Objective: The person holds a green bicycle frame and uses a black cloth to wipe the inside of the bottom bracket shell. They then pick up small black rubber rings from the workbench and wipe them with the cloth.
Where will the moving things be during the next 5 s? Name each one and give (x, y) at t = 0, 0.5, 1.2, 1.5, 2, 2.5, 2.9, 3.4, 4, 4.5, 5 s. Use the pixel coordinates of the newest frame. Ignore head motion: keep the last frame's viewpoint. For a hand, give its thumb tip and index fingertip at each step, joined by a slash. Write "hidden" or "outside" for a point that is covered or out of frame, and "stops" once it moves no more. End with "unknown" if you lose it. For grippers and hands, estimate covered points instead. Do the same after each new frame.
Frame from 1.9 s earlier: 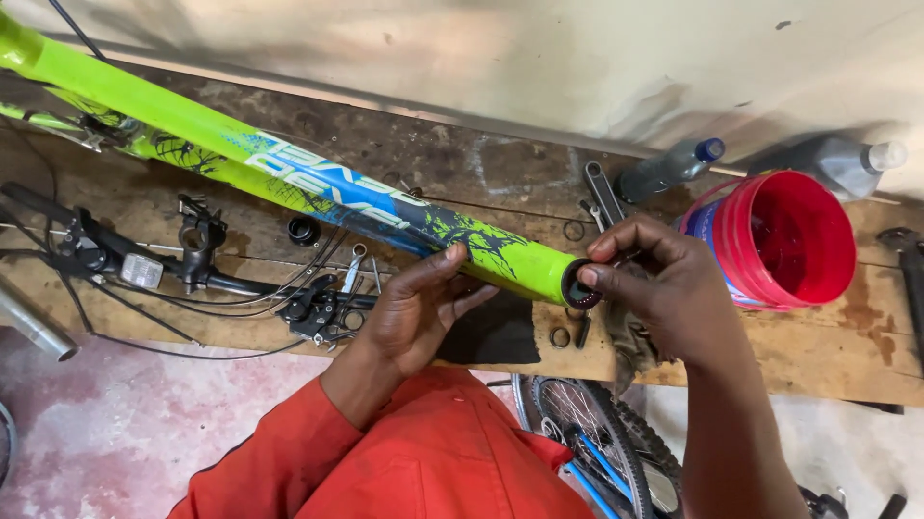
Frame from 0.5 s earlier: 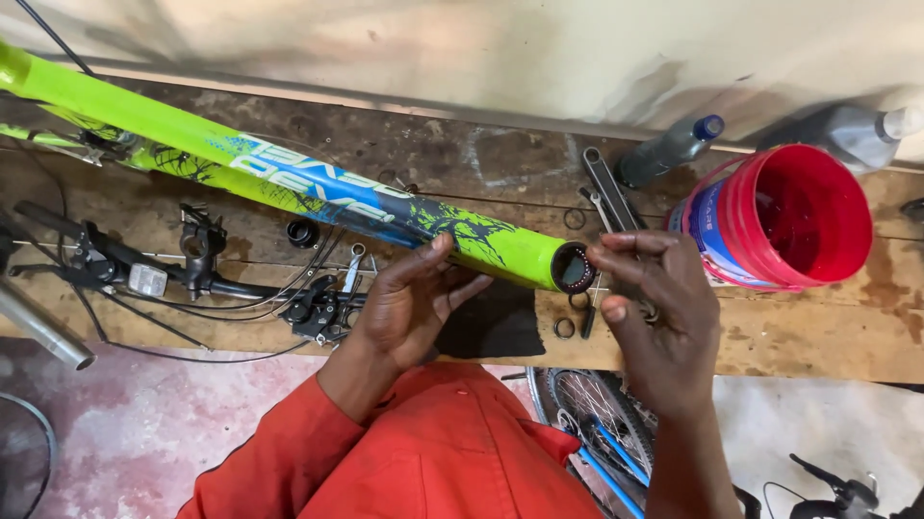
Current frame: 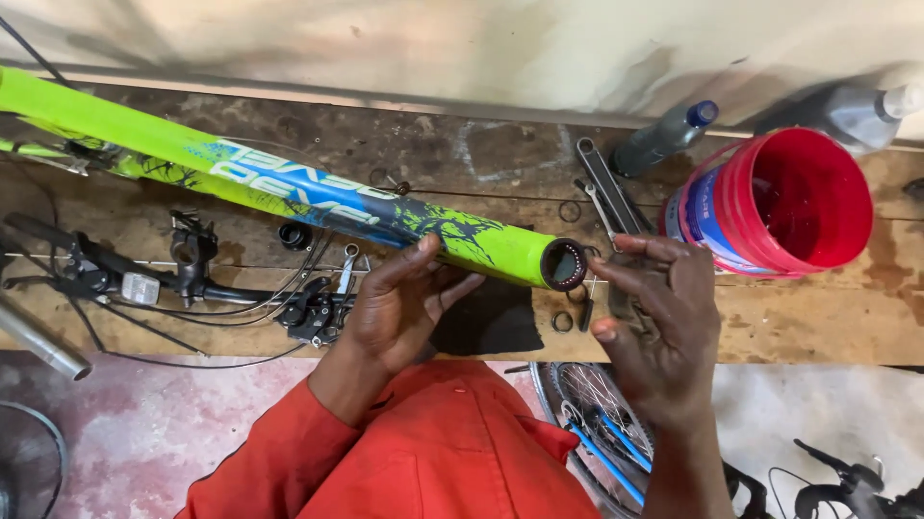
left hand: (429, 246)/(441, 238) (429, 249)/(442, 240) (434, 244)/(450, 234) (435, 244)/(451, 235) (432, 241)/(450, 233) (434, 246)/(446, 237) (438, 243)/(444, 239) (439, 232)/(453, 231) stops
right hand: (598, 319)/(597, 265) (552, 327)/(575, 278) (610, 331)/(571, 310) (578, 328)/(569, 283) (726, 263)/(773, 232) (748, 265)/(774, 244) (738, 269)/(779, 257) (453, 349)/(466, 294) (454, 334)/(468, 286) (454, 337)/(465, 293) (543, 289)/(509, 278)

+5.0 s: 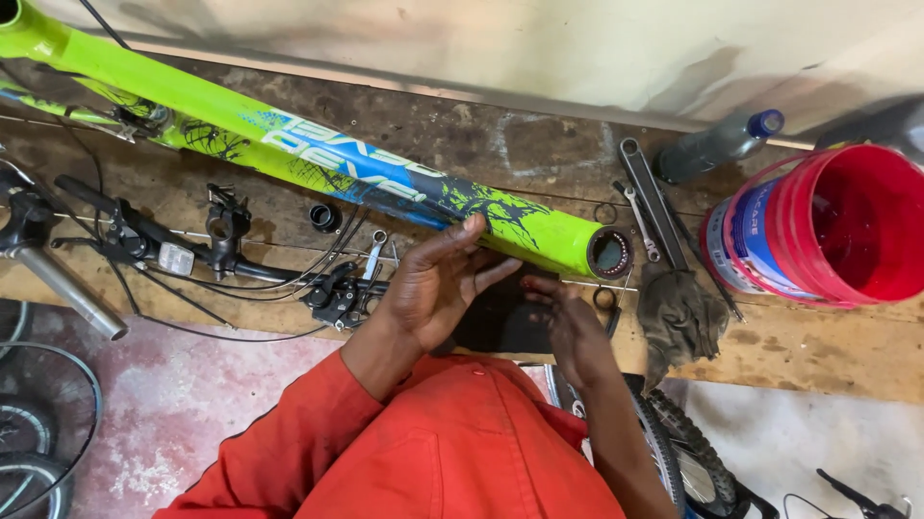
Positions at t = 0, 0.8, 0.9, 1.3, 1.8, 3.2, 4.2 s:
right hand: (571, 290)/(536, 275) (738, 301)/(637, 227) (718, 304)/(629, 226) (662, 299)/(621, 221) (616, 311)/(608, 220) (583, 355)/(603, 238) (584, 334)/(610, 225)

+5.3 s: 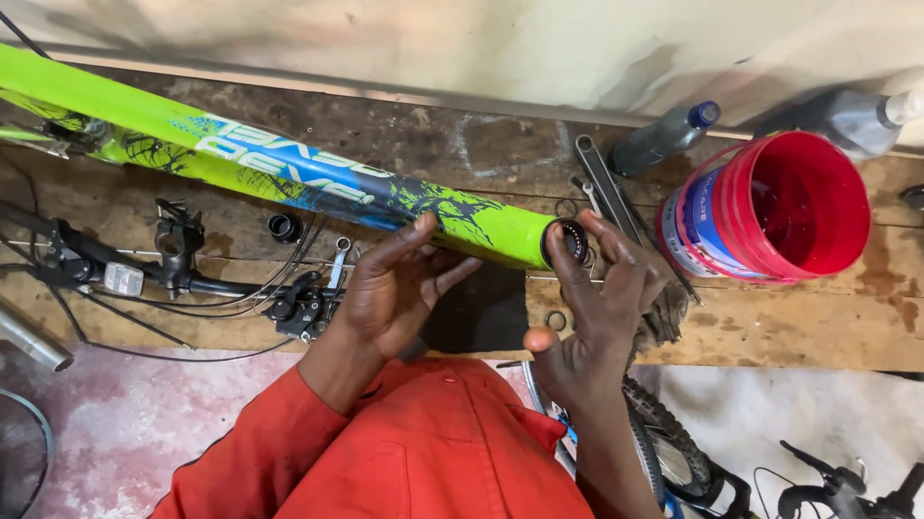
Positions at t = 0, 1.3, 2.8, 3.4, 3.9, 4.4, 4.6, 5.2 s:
green bicycle frame: (277, 164) (272, 167) (297, 185) (282, 186) stops
left hand: (426, 224)/(440, 216) (406, 239)/(418, 247) (412, 248)/(435, 237) stops
right hand: (536, 343)/(554, 233) (639, 344)/(607, 266) (772, 273)/(783, 245) (738, 298)/(743, 265) (614, 286)/(583, 257) (597, 286)/(548, 266) (613, 267)/(544, 258) (603, 273)/(562, 249)

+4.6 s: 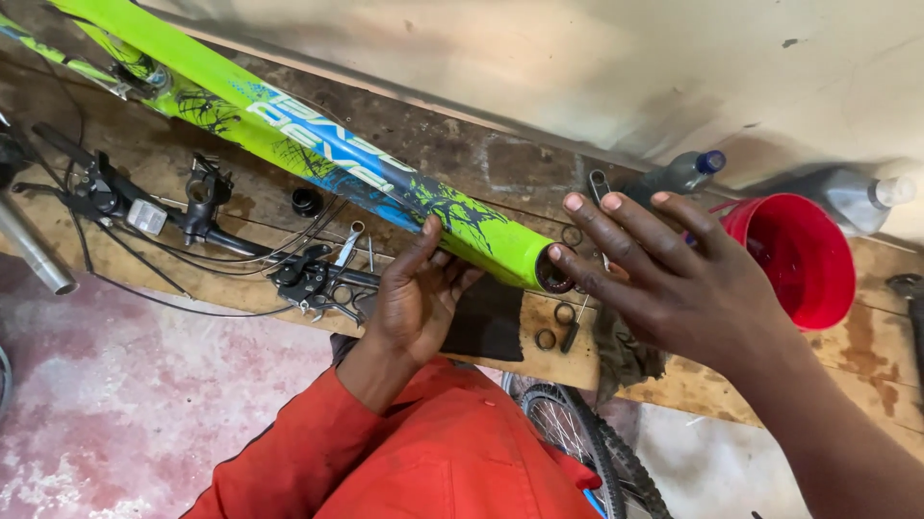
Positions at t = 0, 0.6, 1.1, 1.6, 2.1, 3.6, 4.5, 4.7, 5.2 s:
green bicycle frame: (319, 148) (321, 145) (322, 145) (323, 143) (331, 140) (327, 137) stops
left hand: (431, 224)/(458, 220) (432, 222)/(453, 219) (434, 219)/(454, 220) (436, 219)/(453, 217) (440, 216)/(457, 212) (444, 210)/(468, 208) stops
right hand: (615, 270)/(554, 245) (605, 274)/(571, 242) (603, 281)/(573, 248) (618, 296)/(588, 263) (553, 341)/(576, 244) (509, 324)/(568, 229) (551, 345)/(594, 248) (516, 342)/(563, 259) (589, 337)/(609, 279)

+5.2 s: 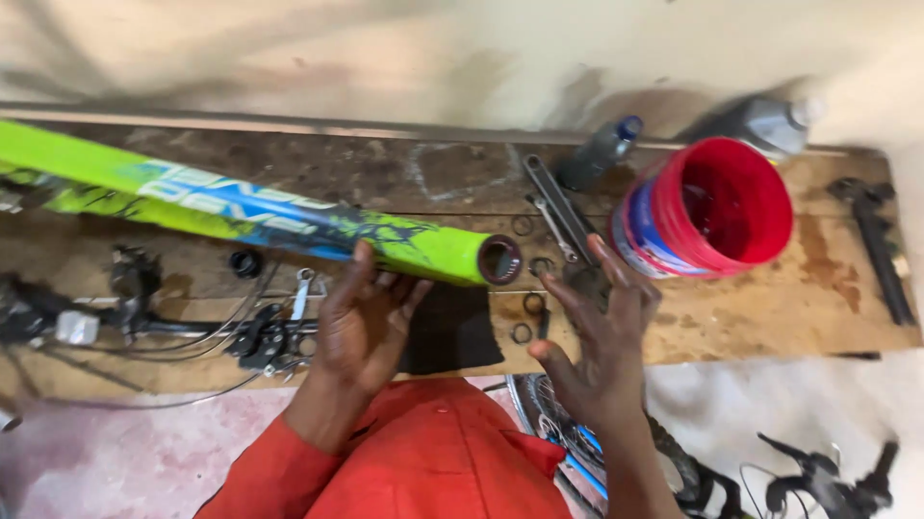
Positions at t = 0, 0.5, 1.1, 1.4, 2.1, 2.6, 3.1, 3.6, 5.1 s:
green bicycle frame: (224, 205) (236, 206) (236, 208) (231, 204) (229, 216) (218, 223) (216, 228) (227, 214) (229, 214)
left hand: (362, 250)/(383, 238) (364, 252)/(392, 239) (364, 251)/(389, 238) (362, 249)/(391, 237) (358, 267)/(387, 248) (353, 282)/(383, 260) (351, 279)/(386, 261) (354, 274)/(388, 254) (357, 278)/(387, 261)
right hand: (531, 346)/(542, 279) (685, 266)/(725, 243) (697, 259)/(709, 243) (671, 285)/(674, 261) (530, 282)/(471, 279) (531, 280)/(461, 281) (545, 280)/(498, 295) (527, 265)/(467, 275) (505, 257)/(449, 268)

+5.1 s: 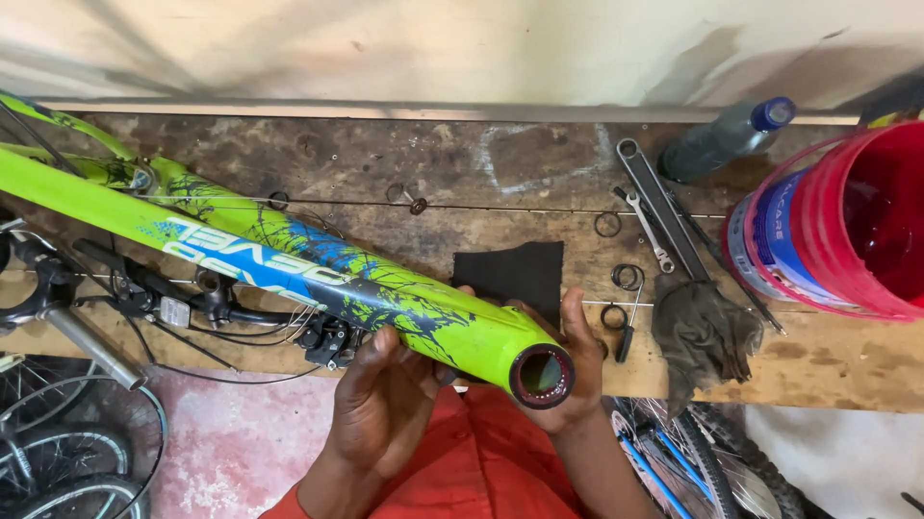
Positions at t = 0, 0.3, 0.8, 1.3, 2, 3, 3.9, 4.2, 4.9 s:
right hand: (576, 290)/(504, 307) (573, 283)/(467, 296) (571, 280)/(463, 291) (572, 282)/(462, 293) (596, 301)/(517, 310) (584, 296)/(493, 307) (574, 277)/(460, 291) (571, 276)/(459, 291) (585, 296)/(495, 309)

